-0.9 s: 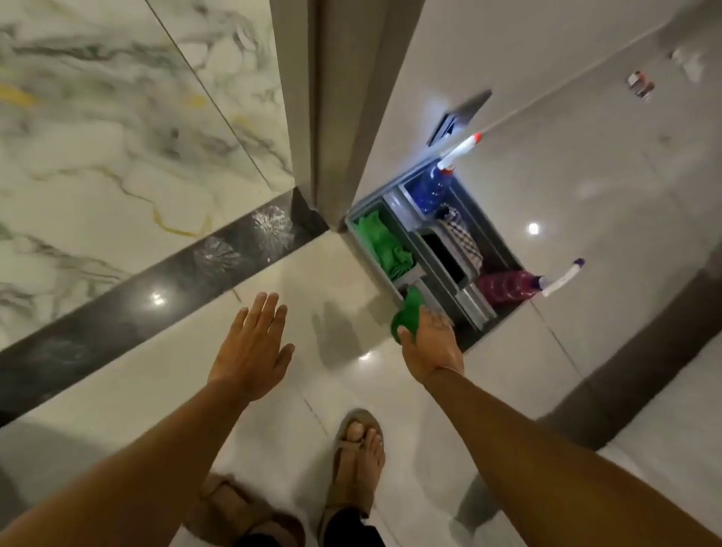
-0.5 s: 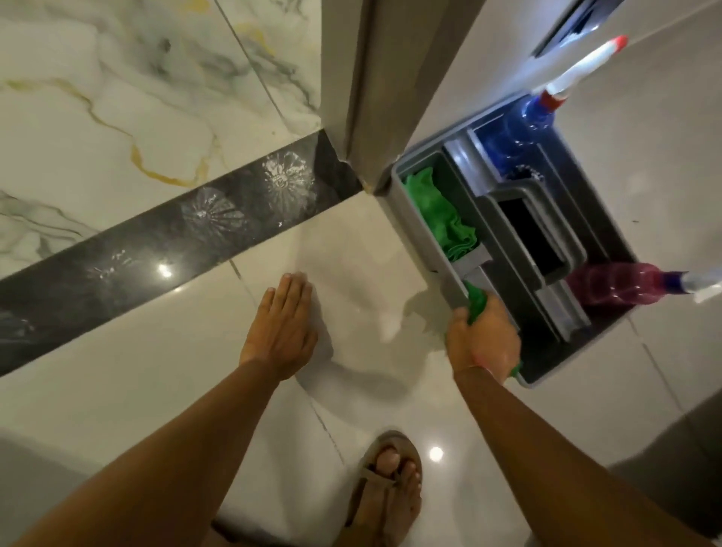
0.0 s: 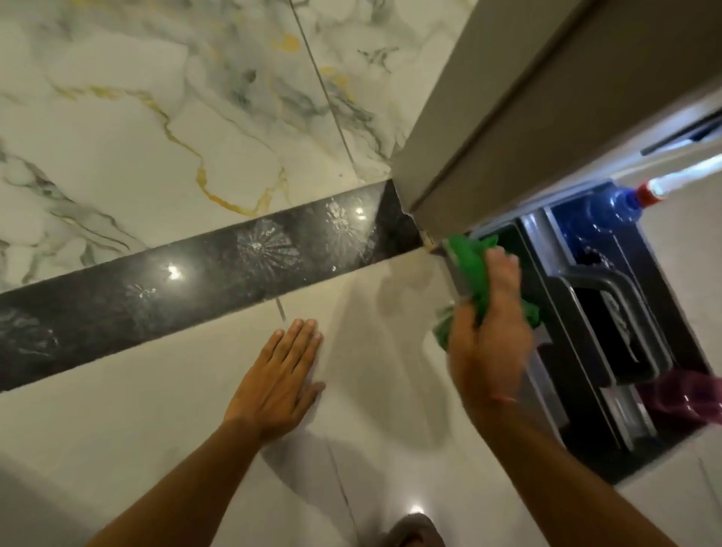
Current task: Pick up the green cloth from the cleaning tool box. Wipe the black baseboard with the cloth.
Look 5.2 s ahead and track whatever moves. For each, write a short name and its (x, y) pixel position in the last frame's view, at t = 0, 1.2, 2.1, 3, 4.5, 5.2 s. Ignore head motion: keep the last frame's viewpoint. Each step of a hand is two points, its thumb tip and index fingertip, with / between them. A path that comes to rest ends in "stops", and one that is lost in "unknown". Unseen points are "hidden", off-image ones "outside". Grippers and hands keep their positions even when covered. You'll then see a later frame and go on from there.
green cleaning cloth: (479, 288) (384, 221) (285, 239) (176, 303) outside (18, 302)
left hand: (320, 378)/(312, 332) (256, 390)/(248, 342) (203, 404)/(180, 361) (103, 435)/(58, 409) outside (53, 458)/outside
right hand: (468, 298)/(496, 245) (375, 241)/(385, 208) (265, 263)/(274, 224) (186, 347)/(154, 318) outside (18, 343)/outside

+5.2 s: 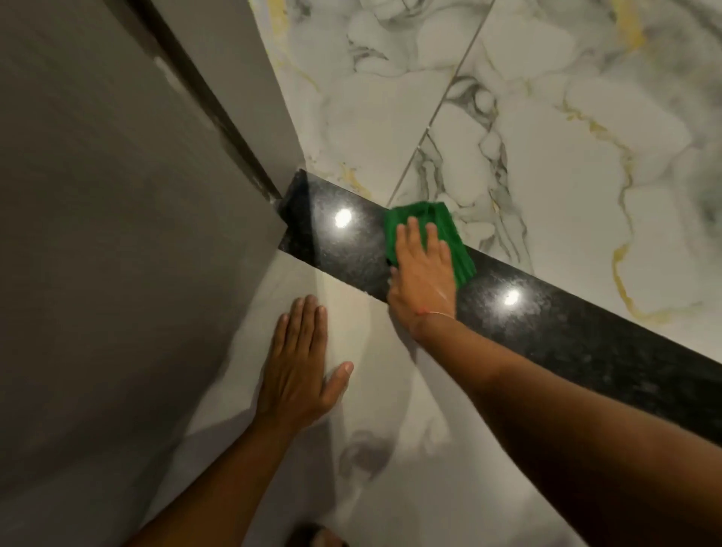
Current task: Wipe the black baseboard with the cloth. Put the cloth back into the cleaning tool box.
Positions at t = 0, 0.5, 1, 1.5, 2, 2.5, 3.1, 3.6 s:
green cleaning cloth: (429, 242) (481, 319) (649, 399) outside outside outside outside outside
left hand: (343, 364)/(317, 310) (411, 385)/(390, 326) (499, 444)/(487, 378) (578, 498)/(585, 434) outside/(656, 531) outside/(674, 531) stops
right hand: (399, 267)/(407, 220) (472, 360)/(455, 310) (620, 427)/(627, 376) outside outside outside outside outside

